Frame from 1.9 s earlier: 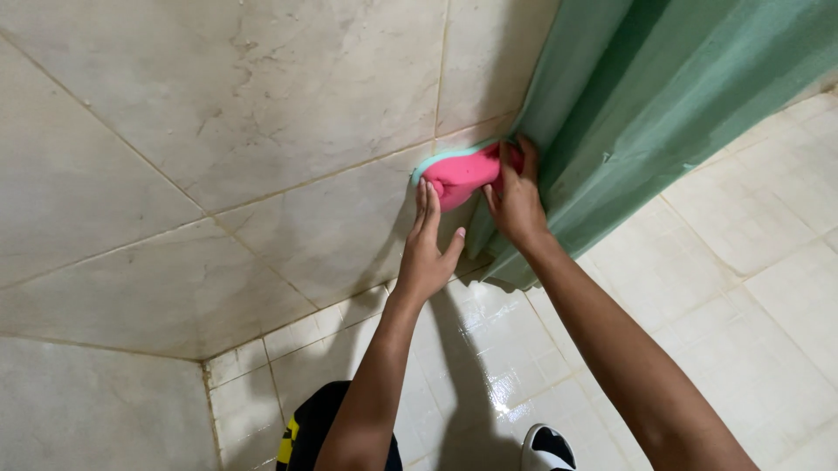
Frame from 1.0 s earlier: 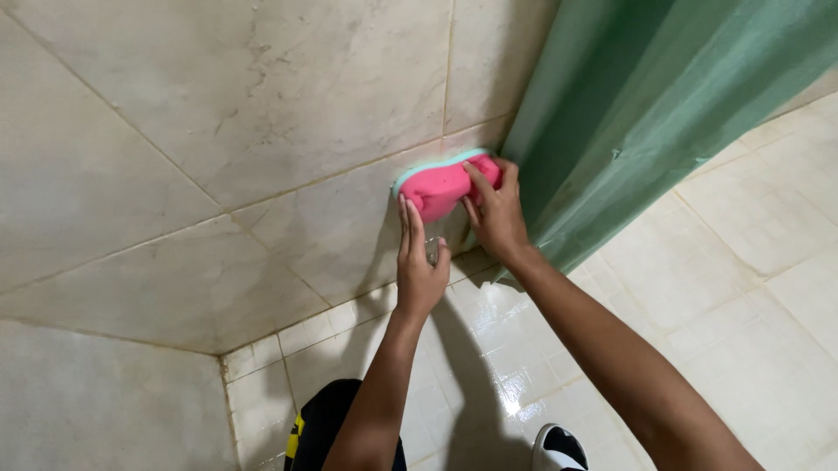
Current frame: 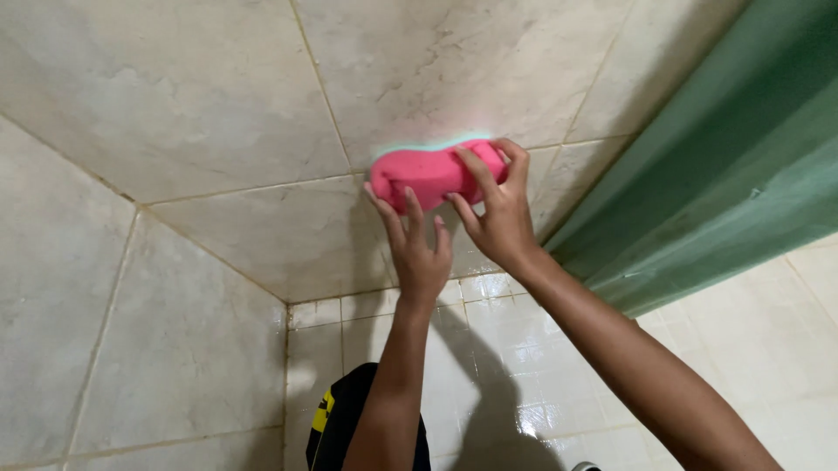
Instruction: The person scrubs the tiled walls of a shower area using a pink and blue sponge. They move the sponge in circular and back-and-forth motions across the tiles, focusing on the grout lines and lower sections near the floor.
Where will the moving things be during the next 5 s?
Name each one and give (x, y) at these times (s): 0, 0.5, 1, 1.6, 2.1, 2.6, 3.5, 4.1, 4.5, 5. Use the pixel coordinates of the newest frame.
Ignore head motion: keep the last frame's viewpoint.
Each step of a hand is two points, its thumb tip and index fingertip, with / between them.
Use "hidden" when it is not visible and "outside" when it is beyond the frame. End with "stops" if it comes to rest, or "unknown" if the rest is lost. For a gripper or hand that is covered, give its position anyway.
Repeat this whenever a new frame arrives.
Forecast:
pink and blue sponge: (436, 173) (325, 141) (276, 170) (376, 221) (360, 208) (350, 193) (352, 188) (344, 151) (338, 139) (332, 145)
left hand: (440, 218)/(405, 185) (328, 181)/(278, 138) (284, 213)/(244, 179) (385, 250)/(357, 219) (371, 234)/(332, 207) (351, 217)/(333, 194) (347, 218)/(341, 193) (352, 203)/(306, 167) (353, 193)/(300, 155) (357, 196)/(313, 164)
right hand: (451, 197)/(461, 149) (357, 178)/(348, 126) (308, 196)/(281, 167) (400, 250)/(383, 219) (390, 224)/(372, 196) (380, 201)/(355, 187) (377, 202)/(358, 190) (381, 170)/(365, 135) (382, 149)/(361, 116) (361, 145)/(330, 126)

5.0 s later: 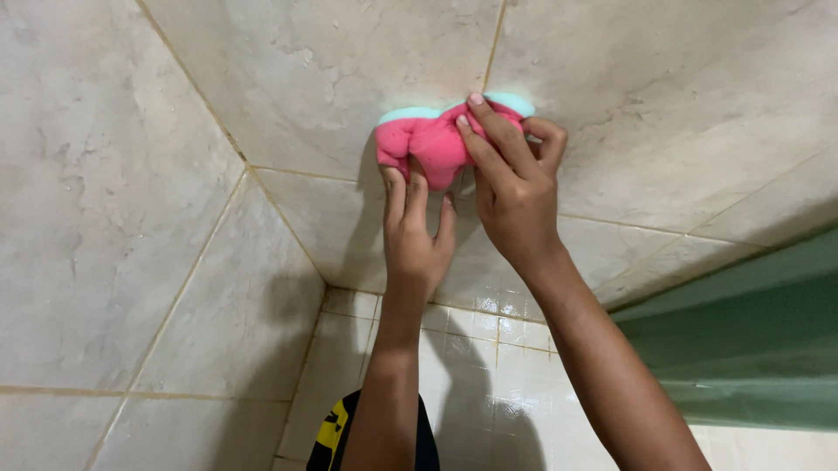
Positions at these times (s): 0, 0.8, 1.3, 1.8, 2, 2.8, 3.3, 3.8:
pink and blue sponge: (448, 139) (468, 192) (491, 223) (502, 242) (507, 251) (599, 273) (670, 285) outside
left hand: (449, 197)/(418, 151) (458, 229)/(436, 190) (488, 259)/(459, 219) (499, 277)/(474, 241) (500, 285)/(481, 252) (589, 311)/(574, 269) (663, 325)/(646, 276) (823, 280)/outside
right hand: (480, 148)/(460, 121) (494, 225)/(493, 189) (514, 252)/(514, 220) (534, 268)/(530, 237) (538, 280)/(533, 250) (617, 294)/(622, 270) (686, 307)/(698, 281) outside

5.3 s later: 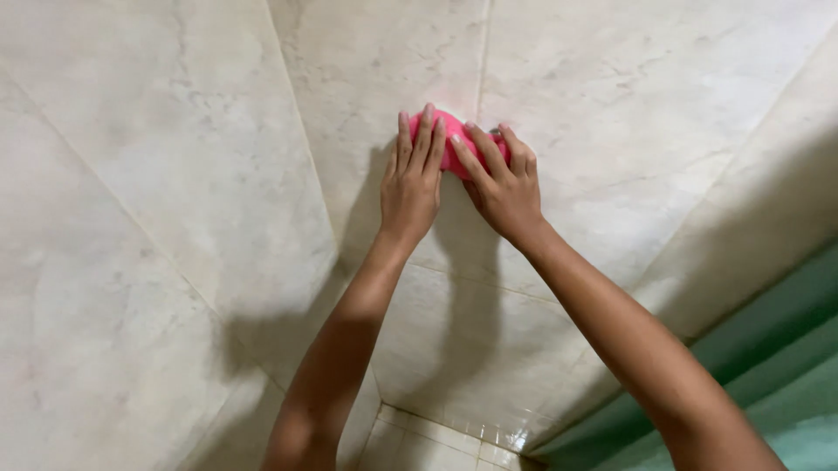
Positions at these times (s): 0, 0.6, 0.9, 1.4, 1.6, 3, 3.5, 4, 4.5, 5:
pink and blue sponge: (453, 140) (338, 124) (327, 199) (351, 251) (352, 237) (399, 183) (429, 149) (493, 63) (526, 158) (662, 236)
left hand: (438, 164)/(440, 119) (329, 153)/(317, 104) (325, 220)/(313, 188) (343, 267)/(335, 242) (349, 257)/(335, 226) (390, 204)/(385, 165) (416, 170)/(414, 127) (467, 80)/(475, 29) (510, 184)/(513, 137) (631, 264)/(654, 222)
right hand: (465, 173)/(456, 138) (353, 154)/(332, 114) (347, 221)/(326, 197) (364, 267)/(344, 248) (371, 253)/(350, 235) (416, 202)/(396, 178) (448, 168)/(428, 145) (510, 84)/(495, 45) (542, 177)/(532, 150) (671, 258)/(674, 235)

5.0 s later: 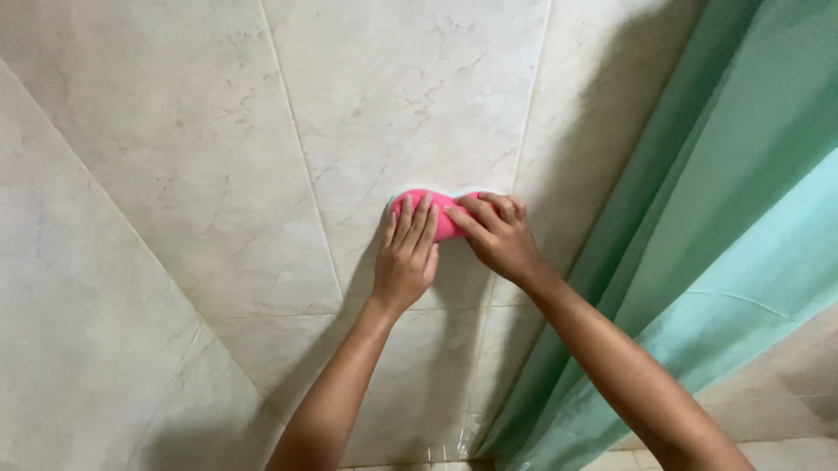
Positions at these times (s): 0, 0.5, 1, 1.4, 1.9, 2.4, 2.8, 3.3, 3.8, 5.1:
pink and blue sponge: (445, 215) (552, 130) (521, 224) (500, 261) (455, 191) (347, 220) (338, 291) (342, 293) (297, 197) (239, 242)
left hand: (434, 246)/(432, 204) (520, 154)/(540, 107) (506, 251)/(516, 213) (478, 286)/(492, 253) (421, 216)/(439, 178) (321, 239)/(328, 206) (319, 311)/(322, 284) (321, 312)/(322, 283) (270, 220)/(269, 183) (208, 265)/(212, 236)
right hand: (460, 232)/(448, 212) (566, 151)/(566, 111) (536, 237)/(531, 217) (513, 279)/(507, 257) (476, 208)/(464, 183) (369, 237)/(347, 212) (355, 306)/(334, 289) (366, 307)/(341, 291) (321, 214)/(297, 192) (271, 252)/(237, 240)

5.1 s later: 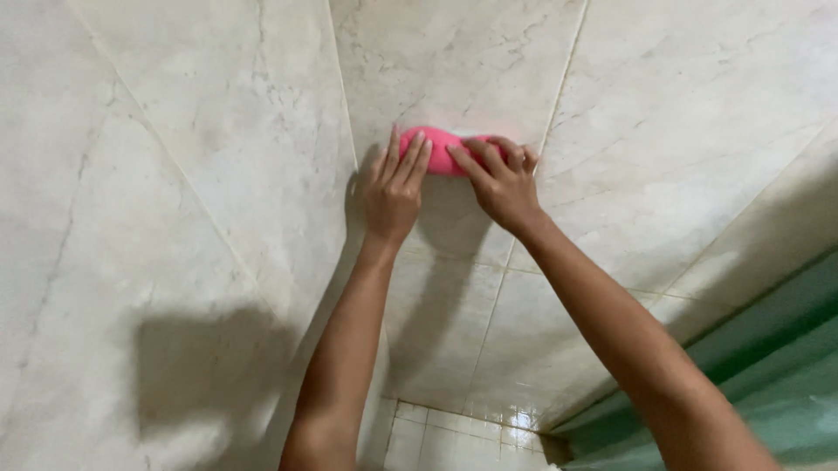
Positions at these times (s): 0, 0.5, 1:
pink and blue sponge: (449, 152) (401, 121) (404, 236)
left hand: (413, 168)/(428, 140) (369, 150)/(373, 113) (388, 255)/(386, 231)
right hand: (473, 170)/(453, 149) (422, 138)/(400, 113) (421, 251)/(401, 232)

